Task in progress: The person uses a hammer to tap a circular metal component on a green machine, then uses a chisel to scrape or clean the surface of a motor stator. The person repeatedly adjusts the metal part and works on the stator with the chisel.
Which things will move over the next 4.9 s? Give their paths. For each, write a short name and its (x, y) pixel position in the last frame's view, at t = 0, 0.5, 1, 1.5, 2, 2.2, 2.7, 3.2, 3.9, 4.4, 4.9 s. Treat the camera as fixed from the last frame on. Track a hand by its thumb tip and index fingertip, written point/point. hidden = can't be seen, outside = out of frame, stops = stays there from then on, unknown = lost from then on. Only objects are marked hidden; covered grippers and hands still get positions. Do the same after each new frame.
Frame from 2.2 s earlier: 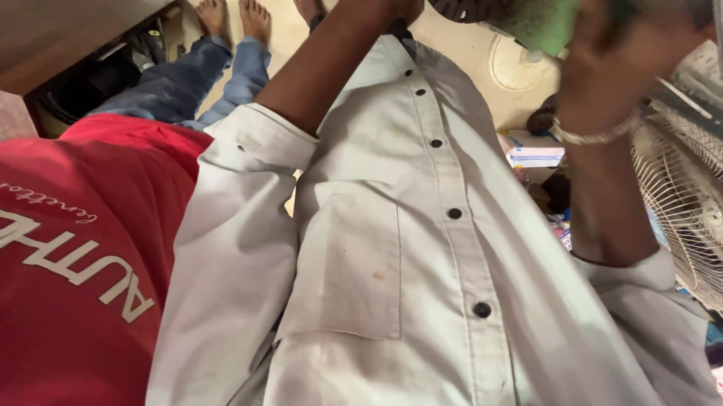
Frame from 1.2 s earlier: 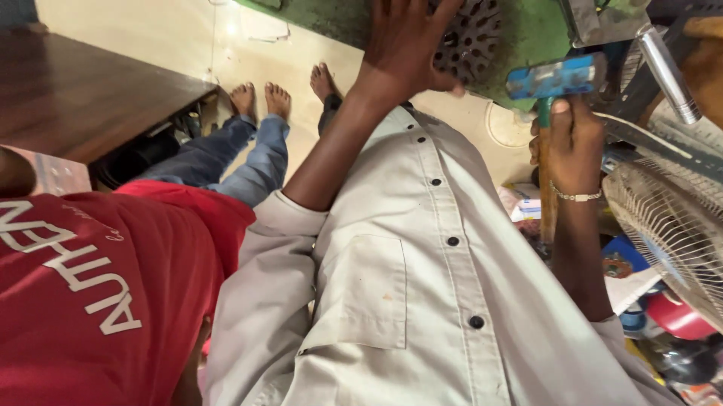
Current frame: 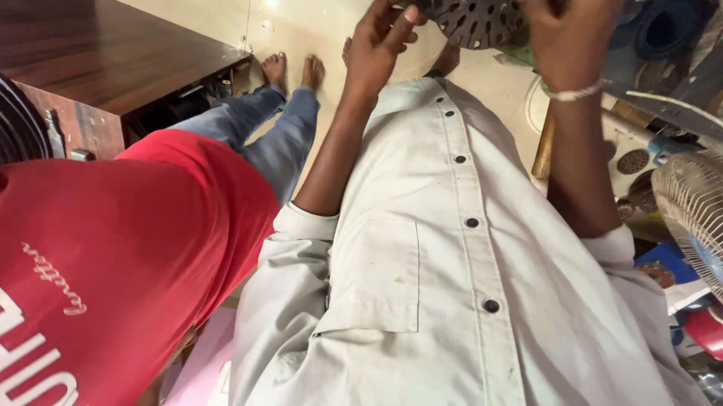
round slotted metal stator: (479, 11) (484, 13) (471, 6) (504, 44) (541, 16) outside (519, 3) (491, 14) (464, 34) (479, 42) (478, 21)
left hand: (411, 14)/(414, 6) (423, 4)/(424, 4) (438, 32)/(426, 11) (459, 83)/(462, 80) (488, 107)/(495, 55) (514, 87)/(522, 66) (504, 56)/(539, 35) (444, 28)/(453, 11) (419, 22)/(440, 18) (434, 6)/outside (432, 20)/outside
right hand: (538, 3)/outside outside (626, 47)/(579, 66) (613, 56)/(540, 37) (623, 43)/(575, 51) (639, 46)/(597, 6) (598, 45)/outside (590, 71)/outside (527, 28)/(504, 28) (532, 42)/(532, 37) (517, 42)/(511, 70)

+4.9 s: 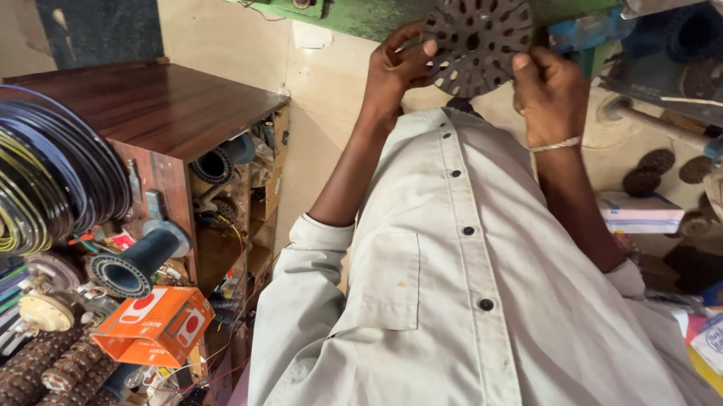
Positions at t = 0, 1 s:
round slotted metal stator: (476, 41) (475, 24)
left hand: (431, 48)/(428, 25) (413, 28)/(419, 22)
right hand: (514, 55)/(514, 80) (580, 60)/(608, 18)

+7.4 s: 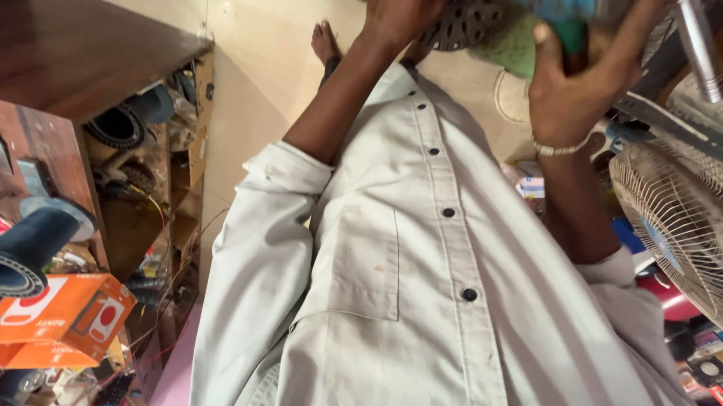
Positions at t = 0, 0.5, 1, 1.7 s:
blue-headed hammer with wooden handle: (571, 34) (556, 73) (524, 70) (524, 70)
round slotted metal stator: (458, 16) (458, 16) (458, 16) outside
right hand: (548, 38)/outside (535, 64)/(611, 31) (553, 14)/outside outside

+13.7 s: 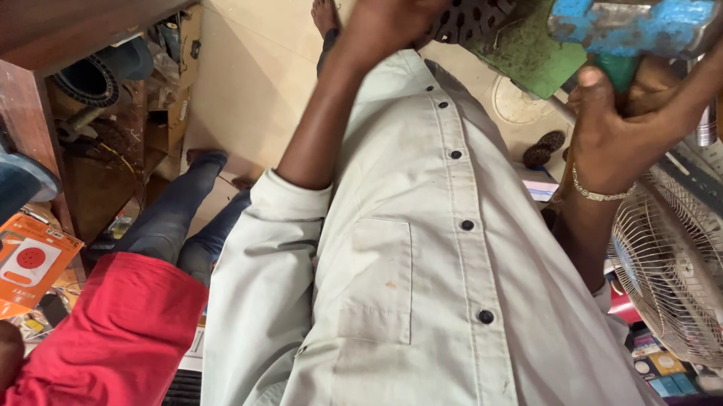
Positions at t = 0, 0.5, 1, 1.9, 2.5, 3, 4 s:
blue-headed hammer with wooden handle: (612, 73) (585, 94) (577, 77) (594, 43) stops
round slotted metal stator: (469, 14) (469, 14) (469, 14) outside (668, 25) (685, 49) (679, 82)
right hand: (594, 86)/outside (571, 94)/(676, 59) (550, 73)/(634, 28) (462, 41)/outside (694, 69)/outside (697, 96)/outside (687, 129)/(647, 42)

